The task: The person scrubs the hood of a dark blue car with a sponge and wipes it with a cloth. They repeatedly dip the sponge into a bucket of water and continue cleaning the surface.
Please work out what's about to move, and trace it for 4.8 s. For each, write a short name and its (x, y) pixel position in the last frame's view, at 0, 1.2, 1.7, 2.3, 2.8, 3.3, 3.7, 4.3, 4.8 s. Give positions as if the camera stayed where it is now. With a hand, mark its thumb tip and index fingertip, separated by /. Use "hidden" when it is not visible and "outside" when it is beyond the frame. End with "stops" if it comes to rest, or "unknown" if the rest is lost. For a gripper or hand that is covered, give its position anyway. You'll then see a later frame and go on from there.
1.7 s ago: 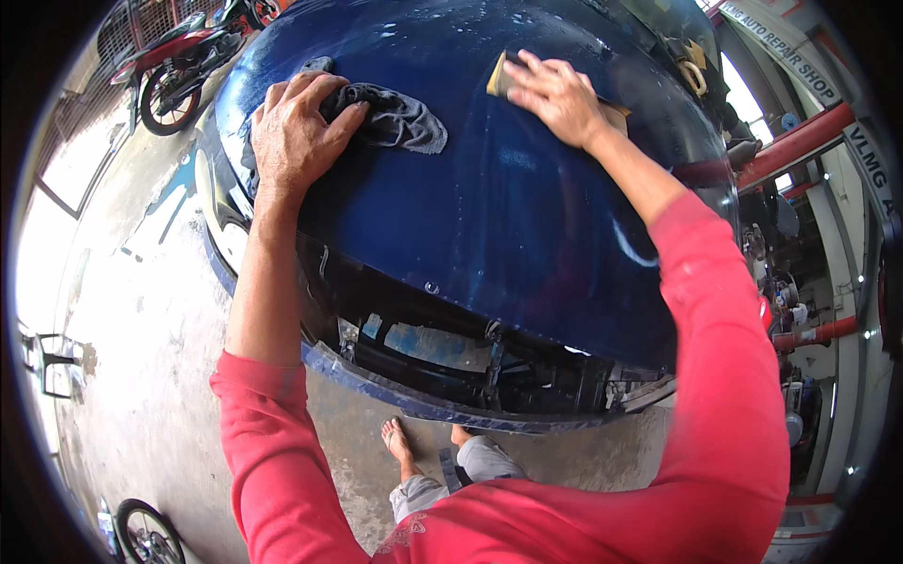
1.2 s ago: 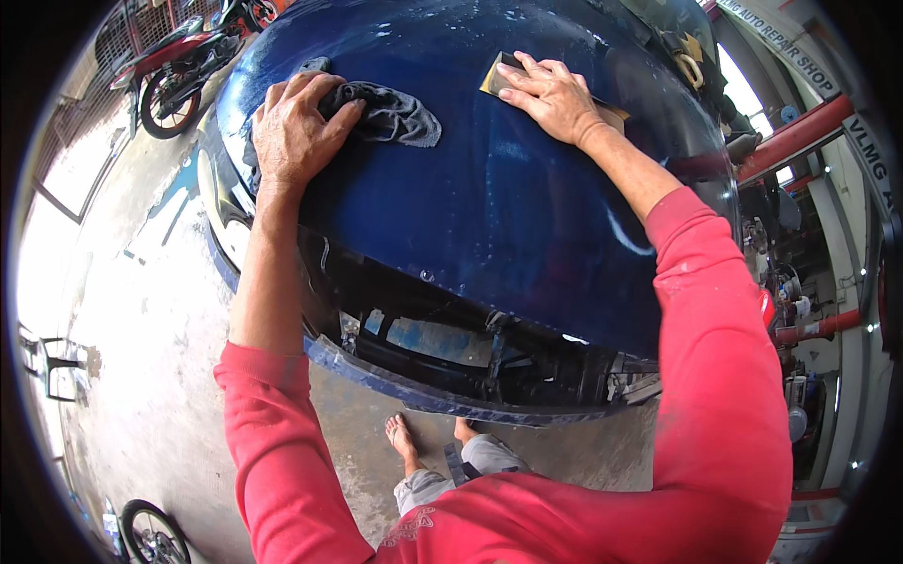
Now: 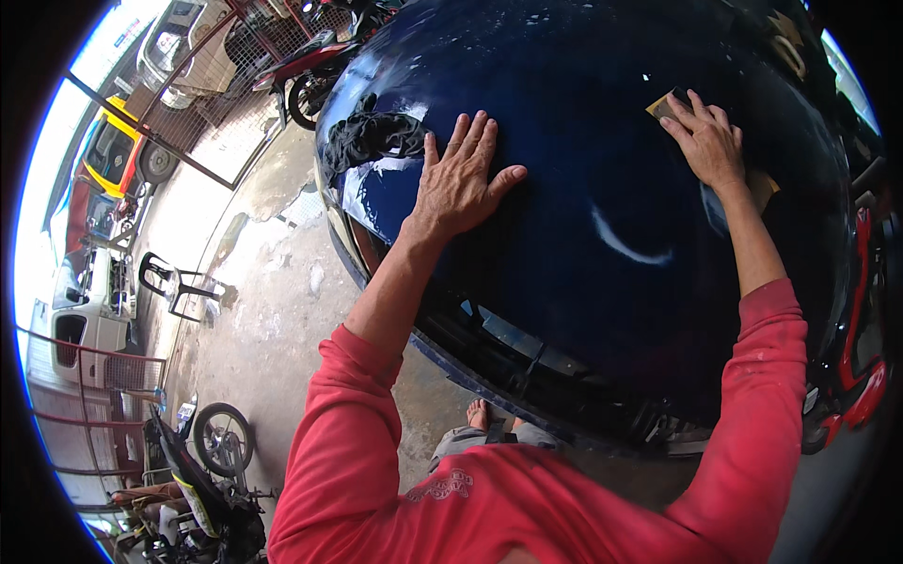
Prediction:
sanding block wrapped in dark sandpaper: (710, 151) (527, 261) (516, 280) (322, 185) (395, 188) (447, 169) (457, 134) (433, 220) (436, 222)
dark grey cloth: (374, 138) (394, 97) (442, 132) (543, 220) (754, 210) (766, 194) (765, 194) (768, 196) (765, 209)
left hand: (521, 181)/(484, 125) (430, 104)/(410, 74) (484, 206)/(514, 210) (332, 191)/(339, 137) (436, 201)/(426, 162) (502, 167)/(481, 130) (511, 125)/(487, 102) (494, 201)/(479, 159) (485, 246)/(504, 198)
right hand: (666, 121)/(672, 97) (491, 261)/(528, 215) (630, 263)/(617, 226) (491, 237)/(582, 163) (730, 210)/(762, 188) (746, 192)/(776, 174) (745, 193)/(776, 176) (753, 197)/(782, 182) (754, 205)/(785, 195)

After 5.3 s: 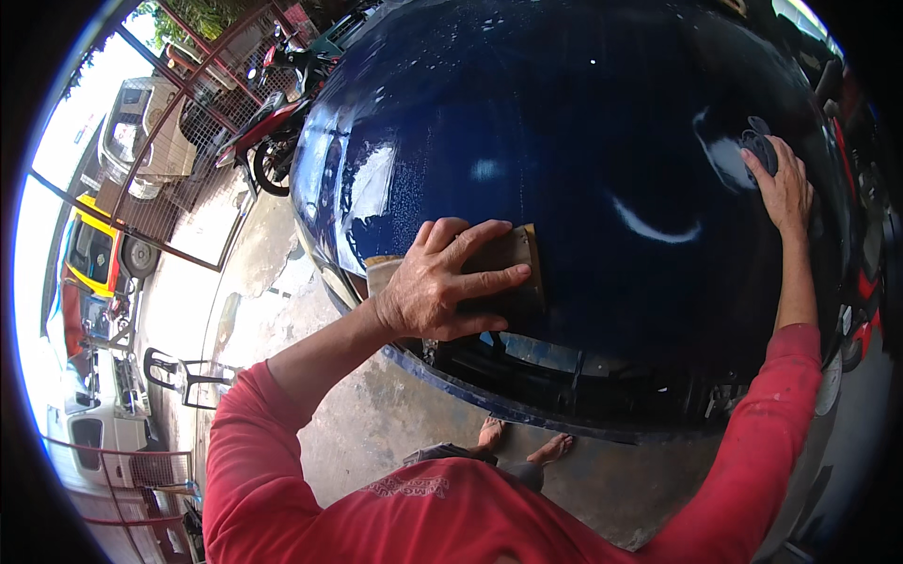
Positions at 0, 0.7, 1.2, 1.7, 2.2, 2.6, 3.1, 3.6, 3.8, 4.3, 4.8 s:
sanding block wrapped in dark sandpaper: (459, 278) (523, 103) (495, 116) (504, 106) (498, 104) (485, 251) (508, 237) (394, 184) (465, 184) (411, 133) (463, 137)
dark grey cloth: (762, 152) (749, 141) (743, 142) (751, 150) (750, 145) (752, 147) (754, 151) (785, 231) (788, 245) (796, 274) (798, 279)
left hand: (508, 308)/(537, 256) (594, 109)/(569, 76) (553, 114)/(529, 82) (566, 98)/(538, 71) (552, 116)/(557, 87) (527, 271)/(543, 217) (540, 280)/(574, 223) (461, 194)/(452, 149) (536, 172)/(518, 132) (482, 109)/(457, 89) (539, 134)/(525, 101)
right hand: (746, 153)/(771, 136) (731, 147)/(759, 122) (726, 147)/(753, 121) (727, 148)/(751, 127) (732, 149)/(757, 129) (735, 149)/(760, 131) (739, 152)/(765, 135) (764, 224)/(788, 197) (775, 256)/(798, 231) (780, 276)/(807, 258) (782, 276)/(808, 261)

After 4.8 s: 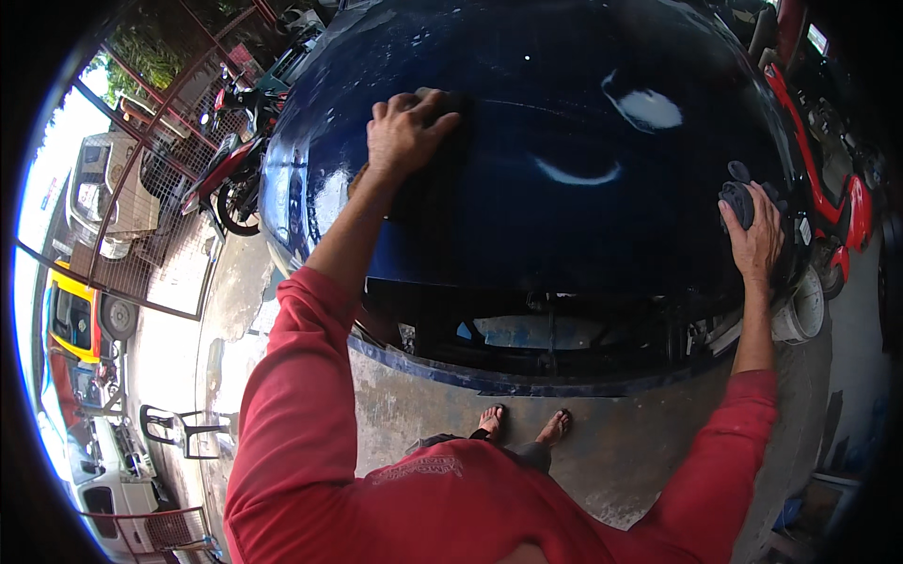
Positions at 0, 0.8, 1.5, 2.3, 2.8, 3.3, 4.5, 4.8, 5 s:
sanding block wrapped in dark sandpaper: (405, 138) (383, 125) (444, 135) (450, 131) (440, 161) (439, 185) (391, 111) (387, 227) (389, 106)
left hand: (469, 123)/(453, 98) (435, 105)/(419, 87) (503, 142)/(501, 105) (496, 137)/(488, 101) (475, 191)/(492, 150) (481, 217)/(500, 170) (440, 117)/(446, 89) (421, 240)/(430, 192) (438, 104)/(443, 84)

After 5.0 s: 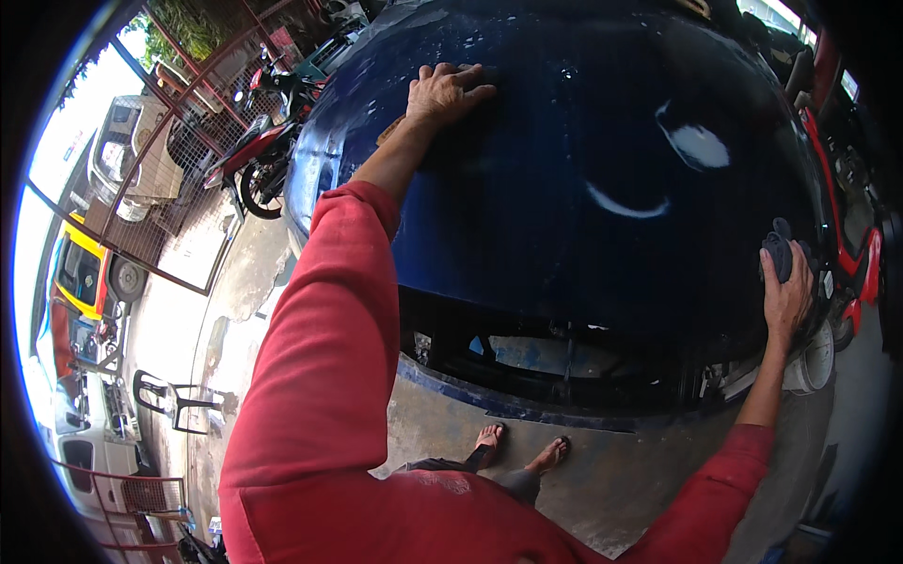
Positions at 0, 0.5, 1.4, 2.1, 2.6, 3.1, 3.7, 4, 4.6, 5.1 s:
sanding block wrapped in dark sandpaper: (435, 106) (501, 93) (345, 217) (348, 221) (341, 217) (346, 215) (422, 221) (444, 202) (450, 252) (460, 269)
dark grey cloth: (779, 252) (779, 252) (440, 185) (762, 226) (748, 221) (748, 221) (748, 221) (732, 156) (570, 60) (621, 82)
left hand: (485, 111)/(493, 90) (558, 113)/(564, 87) (371, 191)/(356, 164) (373, 196)/(357, 169) (378, 192)/(359, 165) (378, 192)/(360, 165) (471, 176)/(432, 151) (520, 183)/(493, 147) (482, 203)/(439, 182) (488, 220)/(451, 195)
right hand: (768, 253)/(793, 241) (766, 252)/(790, 239) (485, 183)/(489, 160) (763, 200)/(793, 198) (429, 175)/(477, 113) (450, 293)/(488, 218) (747, 218)/(774, 179) (704, 177)/(713, 128) (529, 98)/(533, 72) (588, 126)/(590, 65)

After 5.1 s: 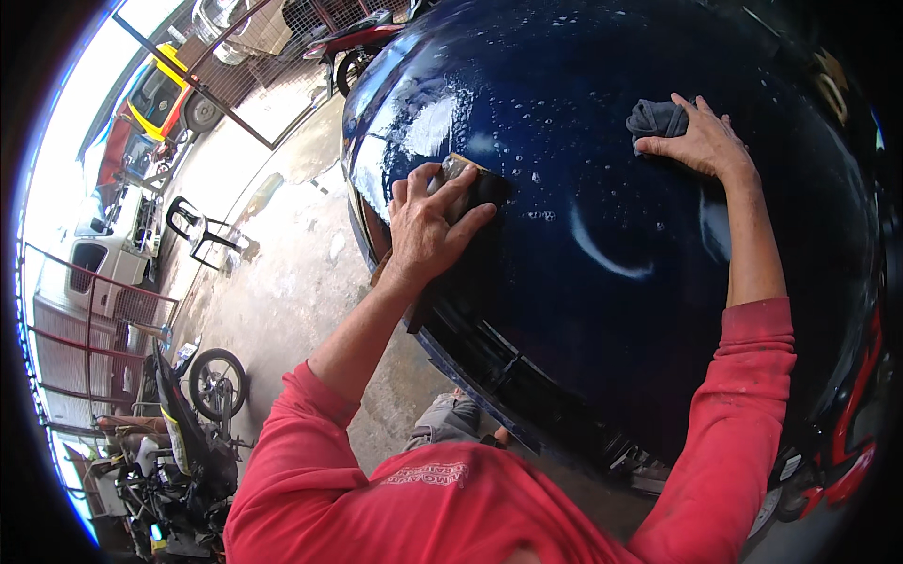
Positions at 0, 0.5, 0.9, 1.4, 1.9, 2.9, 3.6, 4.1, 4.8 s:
sanding block wrapped in dark sandpaper: (443, 230) (437, 230) (464, 167) (475, 136) (488, 137) (505, 113) (481, 225) (535, 265) (399, 130)
dark grey cloth: (659, 123) (653, 118) (646, 114) (645, 112) (646, 109) (649, 107) (655, 106) (657, 103) (674, 123)
left hand: (487, 198)/(468, 162) (492, 228)/(485, 178) (533, 163)/(525, 121) (544, 139)/(539, 97) (557, 148)/(552, 102) (579, 120)/(575, 82) (532, 270)/(551, 214) (575, 301)/(599, 244) (430, 112)/(415, 89)
right hand: (639, 154)/(679, 95) (642, 149)/(689, 99) (642, 141)/(694, 96) (638, 137)/(694, 97) (634, 132)/(693, 99) (635, 124)/(693, 99) (641, 116)/(695, 105) (644, 117)/(707, 82) (431, 198)/(489, 140)

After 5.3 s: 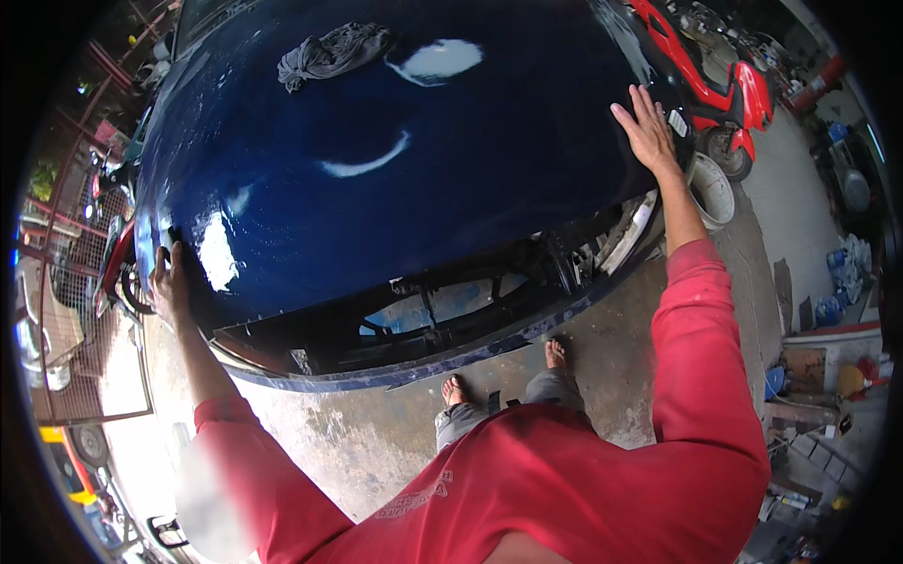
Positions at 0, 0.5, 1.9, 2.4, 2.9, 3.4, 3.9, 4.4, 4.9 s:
sanding block wrapped in dark sandpaper: (175, 286) (611, 196) hidden hidden hidden (571, 149) (462, 201) (467, 211) (482, 193)
dark grey cloth: (333, 54) (333, 54) (333, 54) (333, 54) (333, 54) (333, 54) (333, 54) (333, 54) (339, 89)
small white soap bar: (677, 123) (677, 123) (677, 123) (611, 311) (608, 346) (726, 178) (636, 78) outside outside
left hand: (176, 244)/(159, 247) (658, 191)/(647, 147) unknown
right hand: (606, 106)/(631, 81) (623, 103)/(617, 72) (628, 360)/(633, 358) (606, 321)/(613, 309) (600, 351)/(603, 348) (711, 185)/(702, 176) (521, 11)/outside (405, 41)/outside (351, 124)/(339, 96)

